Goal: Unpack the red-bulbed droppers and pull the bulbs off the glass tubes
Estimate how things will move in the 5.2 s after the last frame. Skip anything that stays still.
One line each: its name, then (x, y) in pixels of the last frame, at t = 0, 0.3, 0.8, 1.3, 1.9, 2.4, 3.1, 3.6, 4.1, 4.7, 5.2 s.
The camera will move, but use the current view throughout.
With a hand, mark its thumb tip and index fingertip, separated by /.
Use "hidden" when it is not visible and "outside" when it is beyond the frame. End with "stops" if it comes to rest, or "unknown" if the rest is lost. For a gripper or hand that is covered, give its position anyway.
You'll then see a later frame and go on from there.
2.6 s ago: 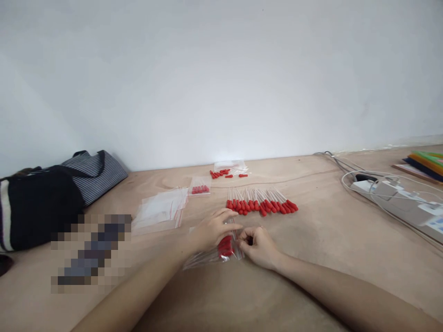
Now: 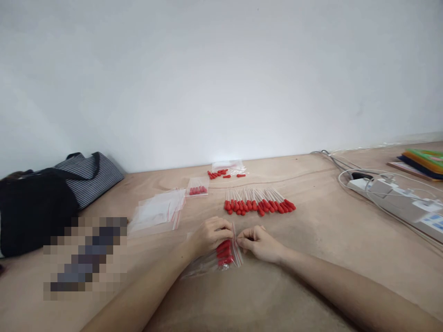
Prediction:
clear zip bag: (213, 255) (212, 255) (213, 254) (212, 255) (214, 255) (217, 253) (217, 253) (217, 253) (218, 250) (219, 243) (216, 242)
left hand: (230, 235)/(233, 240) (231, 235)/(232, 240) (230, 234)/(232, 240) (232, 236)/(234, 240) (231, 235)/(232, 240) (231, 233)/(234, 238) (233, 233)/(236, 235) (236, 235)/(230, 242) (232, 229)/(240, 227) (217, 260)/(221, 229) (217, 255)/(222, 229)
right hand: (236, 240)/(242, 254) (235, 239)/(242, 253) (236, 243)/(240, 254) (235, 242)/(244, 255) (240, 242)/(241, 253) (246, 240)/(239, 240) (242, 238)/(248, 246) (240, 243)/(245, 249) (243, 237)/(249, 244) (242, 242)/(234, 239) (231, 250)/(234, 239)

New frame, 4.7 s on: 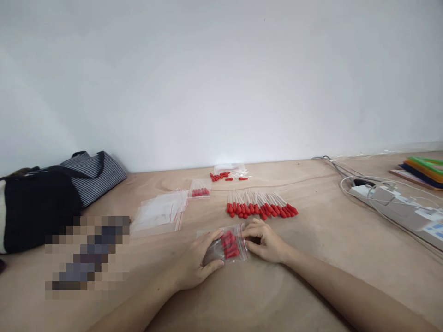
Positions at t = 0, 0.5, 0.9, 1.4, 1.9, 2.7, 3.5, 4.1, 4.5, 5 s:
clear zip bag: (221, 245) (219, 244) (220, 244) (219, 243) (221, 244) (215, 242) (207, 242) (215, 244) stops
red-bulbed glass dropper: hidden hidden hidden hidden (235, 235) (222, 192) (202, 206) stops
bunch of red-bulbed droppers: hidden hidden hidden hidden hidden hidden (212, 241) (222, 244) (228, 246) (253, 236)
left hand: (219, 262)/(224, 231) (220, 257)/(225, 231) (219, 257)/(225, 234) (220, 255)/(225, 235) (220, 256)/(227, 238) (213, 252)/(220, 236) (200, 253)/(207, 242) (212, 255)/(217, 244) stops
right hand: (245, 244)/(237, 241) (233, 253)/(237, 241) (233, 251)/(237, 243) (232, 247)/(235, 243) (239, 240)/(240, 238) (227, 200)/(222, 200) (226, 216)/(224, 217) (230, 252)/(226, 244) (227, 261)/(225, 248) (256, 243)/(251, 232)

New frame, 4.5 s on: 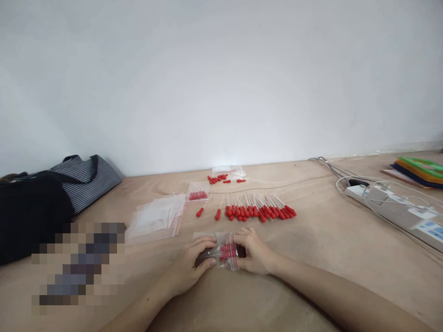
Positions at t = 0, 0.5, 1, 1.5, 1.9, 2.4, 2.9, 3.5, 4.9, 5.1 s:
clear zip bag: (215, 251) (217, 252) (209, 248) (210, 255) (159, 215) (158, 219) (160, 223) stops
red-bulbed glass dropper: (201, 210) (201, 210) (201, 210) (201, 210) (201, 210) (201, 210) (201, 210) (211, 212) (216, 212) (216, 212)
red-bulbed glass dropper: (219, 212) (219, 212) (219, 212) (219, 212) (211, 207) (212, 212) (212, 212) (212, 212) hidden hidden
bunch of red-bulbed droppers: (228, 251) (253, 240) (265, 228) (224, 203) (218, 206) (217, 209) (222, 212) stops
left hand: (213, 260)/(218, 249) (212, 261)/(217, 249) (192, 247)/(188, 240) (190, 254)/(193, 247) (150, 216)/(142, 212) (168, 224)/(166, 216) (187, 211)/(189, 209) (208, 209)/(210, 211) (213, 202)/(215, 204) (212, 203)/(213, 205)
right hand: (227, 266)/(225, 253) (256, 247)/(250, 235) (266, 229)/(266, 224) (222, 206)/(216, 201) (209, 214)/(207, 212) (207, 228)/(209, 218) (244, 251)/(241, 250) (240, 254)/(238, 252) stops

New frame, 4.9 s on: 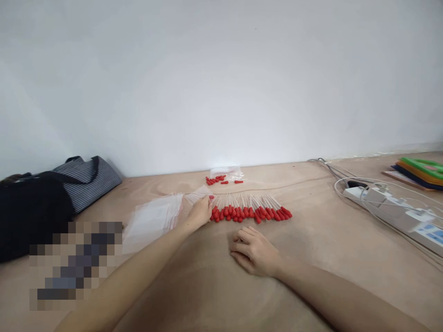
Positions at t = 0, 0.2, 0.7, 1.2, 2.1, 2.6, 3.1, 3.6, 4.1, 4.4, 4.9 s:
clear zip bag: (198, 196) (198, 196) (186, 186) (218, 230) (216, 255) (216, 258) (216, 258) (216, 261) (213, 264) stops
left hand: (210, 203)/(211, 205) (208, 204)/(209, 206) (187, 187)/(187, 191) (219, 238)/(214, 246) (232, 274)/(230, 240) (234, 238)/(244, 247) (235, 240)/(241, 247) (241, 247)/(248, 239) (235, 240)/(235, 243) stops
right hand: (233, 255)/(232, 254) (233, 255)/(233, 254) (235, 251)/(233, 251) (234, 252)/(232, 246) (246, 257)/(245, 261) (249, 250)/(250, 254) (247, 251)/(246, 253) (248, 249)/(249, 253) (247, 257)/(242, 257) (244, 257)/(239, 258) (242, 261)/(244, 266)

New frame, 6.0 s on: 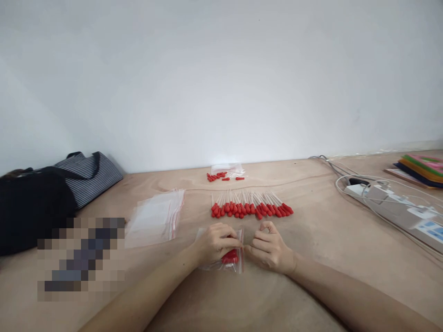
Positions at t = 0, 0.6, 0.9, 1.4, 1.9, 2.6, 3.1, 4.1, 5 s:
clear zip bag: (220, 252) (219, 253) (219, 253) (218, 252) (218, 253) (218, 257) (217, 260) (220, 246) (222, 245)
left hand: (236, 243)/(240, 249) (238, 244)/(236, 251) (236, 243)/(236, 251) (233, 239)/(236, 247) (234, 238)/(235, 246) (237, 241)/(237, 244) (237, 242)/(232, 247) (220, 261)/(229, 235) (220, 260)/(229, 237)
right hand: (248, 247)/(251, 254) (247, 247)/(245, 251) (244, 246)/(247, 252) (246, 244)/(244, 247) (246, 246)/(249, 254) (246, 244)/(240, 252) (246, 243)/(248, 252) (239, 248)/(233, 236) (230, 253)/(233, 238)

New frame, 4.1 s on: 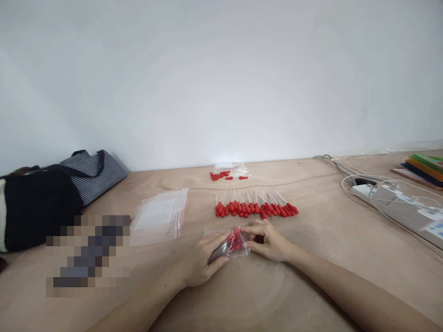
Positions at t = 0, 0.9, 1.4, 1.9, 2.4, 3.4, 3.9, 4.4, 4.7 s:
bunch of red-bulbed droppers: hidden (232, 243) (235, 245) (240, 246) (245, 244) (274, 207) (282, 208) stops
bunch of red-bulbed droppers: hidden hidden hidden hidden hidden (221, 238) (227, 218) (210, 206) (210, 207)
left hand: (225, 260)/(233, 234) (225, 258)/(233, 236) (225, 259)/(232, 235) (226, 259)/(235, 237) (226, 256)/(234, 237) (227, 237)/(231, 236) (230, 204)/(226, 214) (218, 193)/(215, 197) (214, 200)/(208, 196)
right hand: (244, 247)/(238, 235) (235, 252)/(237, 237) (235, 257)/(240, 246) (240, 257)/(241, 248) (243, 258)/(240, 244) (271, 212)/(274, 206) (245, 249)/(240, 225) (250, 239)/(243, 230) (249, 239)/(243, 239)

